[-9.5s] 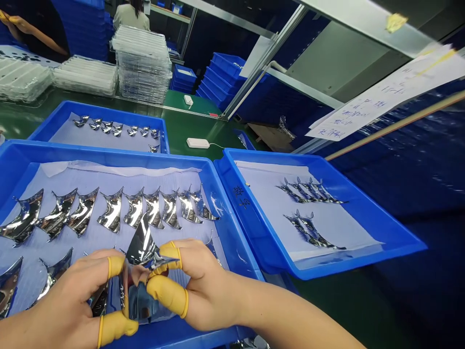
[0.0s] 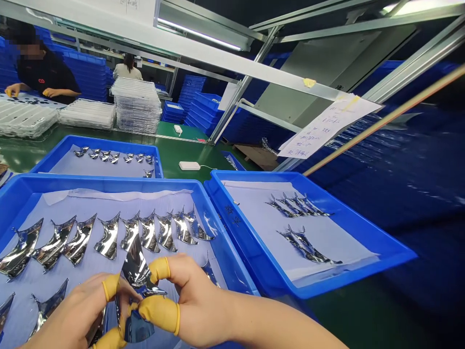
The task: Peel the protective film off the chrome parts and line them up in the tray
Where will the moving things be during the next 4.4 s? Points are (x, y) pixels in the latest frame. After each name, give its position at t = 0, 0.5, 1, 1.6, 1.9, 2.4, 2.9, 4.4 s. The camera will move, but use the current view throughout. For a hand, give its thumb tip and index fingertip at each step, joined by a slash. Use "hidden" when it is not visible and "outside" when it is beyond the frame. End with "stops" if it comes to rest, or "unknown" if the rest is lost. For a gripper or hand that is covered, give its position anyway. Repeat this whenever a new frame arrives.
curved chrome part: (136, 289) (139, 293) (138, 309) (139, 275) (136, 269) (137, 276) (134, 289) (131, 294)
right hand: (136, 309)/(147, 302) (141, 307)/(145, 315) (140, 305)/(139, 313) (143, 292)/(139, 299) (141, 275)/(142, 283) (149, 268)/(153, 275) (146, 258)/(146, 269) (138, 279)/(142, 287)

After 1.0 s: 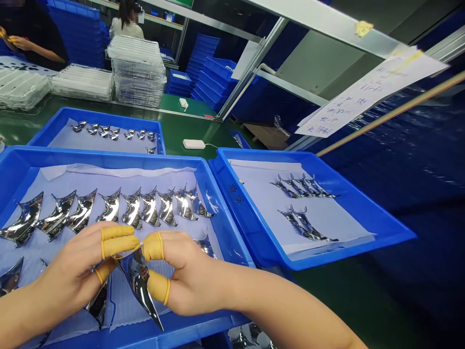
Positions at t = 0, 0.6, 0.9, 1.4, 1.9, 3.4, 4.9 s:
curved chrome part: (138, 278) (139, 248) (137, 241) (137, 248) (134, 260) (130, 266) (134, 270)
left hand: (109, 252)/(138, 244) (115, 257)/(132, 258) (123, 277)/(137, 256) (119, 282)/(137, 264) (122, 299)/(128, 304) (112, 257)/(117, 271) unknown
right hand: (141, 274)/(140, 281) (143, 263)/(140, 269) (142, 247)/(143, 254) (149, 242)/(154, 248) (147, 232)/(147, 242) (137, 252)/(143, 258) (140, 275)/(140, 264)

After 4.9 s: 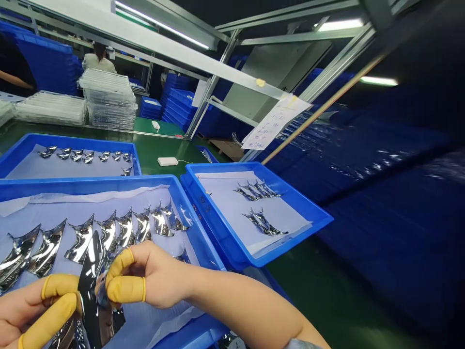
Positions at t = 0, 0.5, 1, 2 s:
curved chrome part: (97, 296) (176, 262) (163, 279) (147, 270)
curved chrome part: (67, 334) (67, 334) (67, 334) (73, 320)
right hand: (105, 301)/(110, 293) (164, 246)/(170, 251) (164, 278)/(171, 280) (87, 339)/(80, 331)

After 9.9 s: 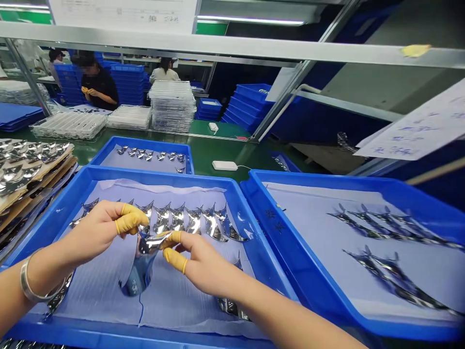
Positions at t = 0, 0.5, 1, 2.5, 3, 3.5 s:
curved chrome part: (142, 260) (149, 266) (157, 268) (165, 250) (167, 248) (164, 254)
left hand: (147, 217)/(145, 231) (150, 221)/(155, 231) (140, 239)/(150, 232) (155, 267)/(167, 247) (146, 263)/(150, 275) (143, 274)/(154, 272)
right hand: (163, 252)/(153, 251) (155, 281)/(152, 288) (163, 270)/(172, 274) (171, 244)/(174, 252) (179, 232)/(179, 242) (171, 229)/(174, 241)

